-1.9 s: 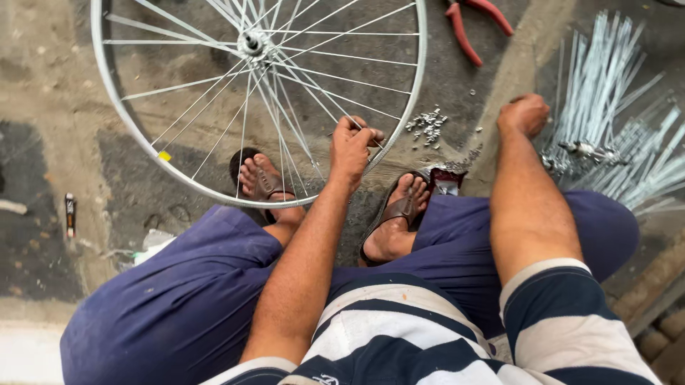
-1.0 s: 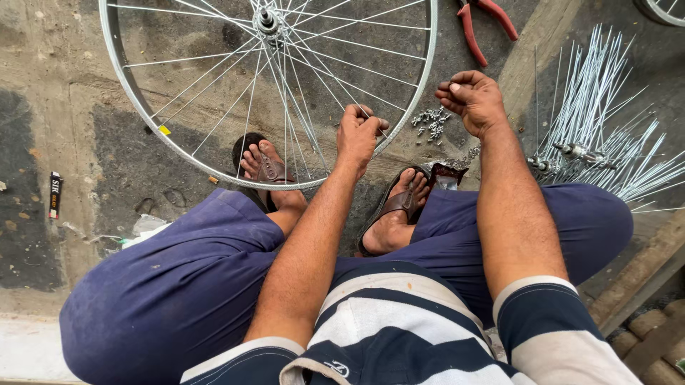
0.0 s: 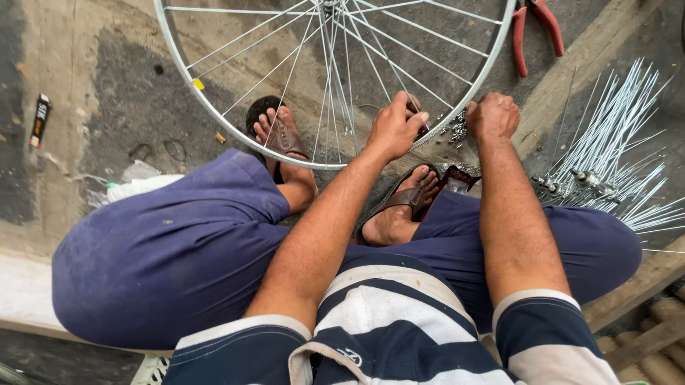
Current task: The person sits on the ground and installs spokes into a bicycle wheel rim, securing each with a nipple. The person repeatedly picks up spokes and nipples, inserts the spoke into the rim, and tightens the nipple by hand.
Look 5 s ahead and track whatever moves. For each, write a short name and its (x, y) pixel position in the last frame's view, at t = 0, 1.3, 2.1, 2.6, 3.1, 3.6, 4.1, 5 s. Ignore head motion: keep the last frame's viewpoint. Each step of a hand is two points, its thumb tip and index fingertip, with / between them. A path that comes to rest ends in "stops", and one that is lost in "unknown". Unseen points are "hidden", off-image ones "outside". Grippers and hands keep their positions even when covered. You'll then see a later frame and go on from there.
silver spoked bicycle wheel: (330, 11) (344, 29) (345, 28) (332, 9) (331, 1) outside outside (326, 6)
left hand: (424, 115)/(414, 110) (435, 114)/(423, 104) (433, 117)/(422, 108) (418, 117)/(408, 107) (420, 115)/(427, 99) (434, 120)/(441, 101) (433, 118)/(438, 100) (425, 128)/(428, 109)
right hand: (474, 106)/(481, 114) (446, 148)/(447, 139) (441, 136)/(458, 131) (431, 136)/(432, 130) (421, 121)/(422, 114) (433, 127)/(436, 120) (427, 125)/(430, 117) (417, 134)/(423, 122)

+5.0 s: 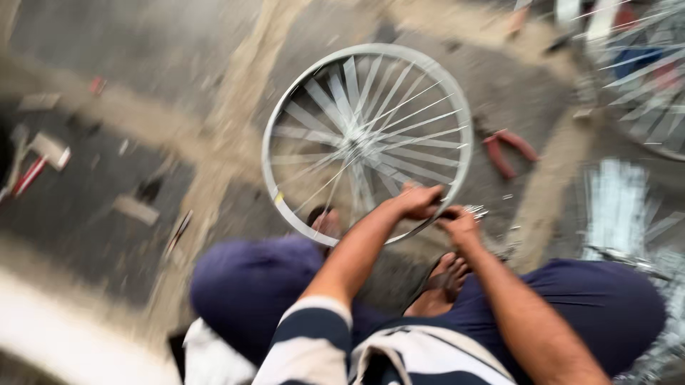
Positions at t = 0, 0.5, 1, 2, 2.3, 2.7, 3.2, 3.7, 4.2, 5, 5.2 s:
silver spoked bicycle wheel: (358, 143) (358, 137) (359, 134) (368, 137) (369, 136) (369, 133) (369, 135) (366, 136) (368, 134) (362, 138) (360, 141)
left hand: (437, 212)/(437, 199) (432, 206)/(439, 199) (429, 193)/(435, 192) (347, 168)/(345, 161) (345, 156)/(349, 155) (365, 160)/(366, 164) (376, 160)/(384, 164) (384, 177)/(378, 179) (410, 203)/(397, 198) (426, 199)/(420, 194) (425, 198)/(420, 194)
right hand: (433, 220)/(436, 211) (440, 220)/(439, 212) (443, 204)/(445, 203) (433, 217)/(452, 206) (434, 217)/(454, 205) (435, 216)/(454, 204) (433, 216)/(455, 204) (432, 214)/(452, 202) (436, 210)/(455, 198) (501, 243)/(508, 237) (499, 234)/(504, 228)

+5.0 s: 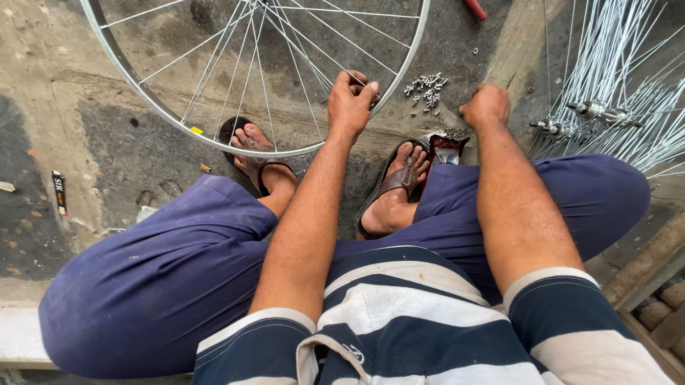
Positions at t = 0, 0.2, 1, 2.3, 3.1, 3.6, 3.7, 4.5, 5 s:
silver spoked bicycle wheel: (257, 9) (255, 15) (258, 20) (260, 33) (262, 32) stops
right hand: (463, 110)/(470, 101) (461, 101)/(466, 93) (455, 120)/(453, 112) (454, 95)/(451, 87) (451, 80)/(455, 79) (451, 83)/(454, 86) (451, 86)/(454, 88) (438, 86)/(447, 89) (443, 90)/(447, 99)

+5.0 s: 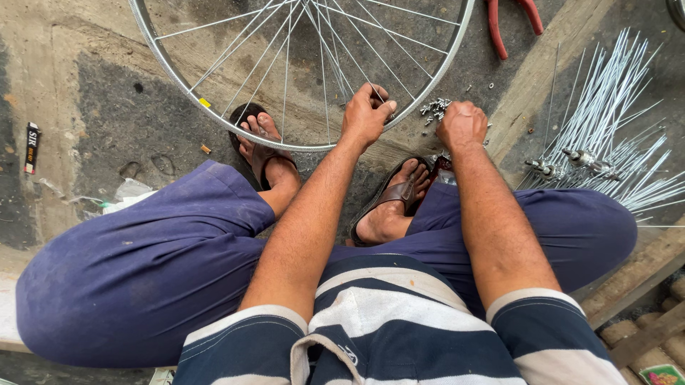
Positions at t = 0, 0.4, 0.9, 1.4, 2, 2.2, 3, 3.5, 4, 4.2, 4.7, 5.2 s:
silver spoked bicycle wheel: (301, 9) outside outside (316, 5) (314, 9) (318, 11) outside outside outside outside (310, 12) outside
small metal spoke nipple: hidden hidden (473, 90) (424, 106) (406, 109) (408, 110) hidden hidden hidden hidden hidden hidden
left hand: (393, 105)/(385, 98) (397, 101)/(388, 95) (397, 89)/(391, 90) (408, 91)/(398, 88) (403, 81)/(392, 80) (404, 82)/(393, 81) (404, 112)/(410, 90) (414, 106)/(420, 82) (411, 105)/(419, 87) (414, 95)/(421, 85) (409, 88)/(419, 80) (413, 86)/(420, 83)
right hand: (453, 115)/(455, 124) (468, 86)/(470, 86) (478, 96)/(483, 79) (431, 113)/(434, 104) (408, 108)/(425, 100) (409, 108)/(428, 102) (409, 105)/(409, 102) (409, 106)/(412, 101) (412, 111)/(416, 103) stops

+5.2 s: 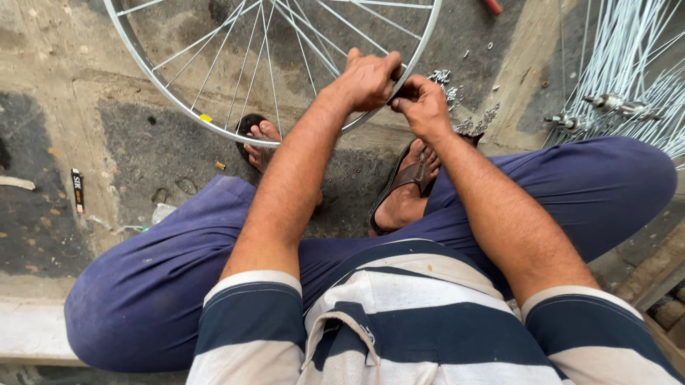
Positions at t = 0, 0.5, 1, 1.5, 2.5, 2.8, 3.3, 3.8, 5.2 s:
silver spoked bicycle wheel: (271, 6) outside (254, 18) (270, 19) (270, 19) (270, 19) (270, 19) (270, 19) (266, 35)
small metal spoke nipple: hidden hidden hidden hidden hidden hidden (407, 79) (401, 136) hidden
right hand: (395, 102)/(394, 93) (392, 103)/(392, 93) (449, 101)/(460, 92) (462, 128)/(462, 120) (464, 72)/(458, 67) (453, 69)/(459, 65) (419, 69)/(418, 65) (406, 139)/(404, 130) (406, 143)/(406, 131)

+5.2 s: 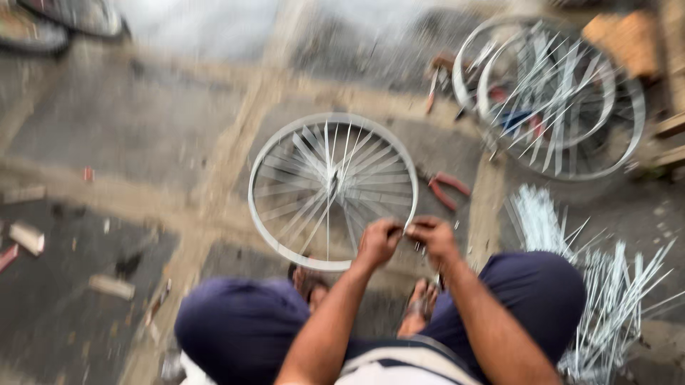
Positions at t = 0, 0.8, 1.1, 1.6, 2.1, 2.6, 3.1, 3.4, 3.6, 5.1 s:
silver spoked bicycle wheel: (334, 185) (344, 186) (340, 185) (342, 195) (345, 198) (345, 201) (342, 197) (334, 178) stops
left hand: (400, 231)/(398, 226) (382, 235)/(374, 236) (388, 232)/(372, 233) (390, 229)/(387, 234) (395, 225)/(387, 224) (393, 224)/(387, 224) (395, 230)/(386, 225) (397, 234)/(384, 227) (398, 233)/(385, 223) (399, 251)/(399, 231)
right hand: (410, 227)/(409, 222) (406, 256)/(406, 251) (403, 258)/(402, 253) (407, 237)/(407, 231) (405, 239)/(413, 235) (403, 237)/(412, 233) (404, 238)/(408, 234) (403, 243)/(403, 240) (404, 243)/(404, 241) (399, 252)/(400, 248)

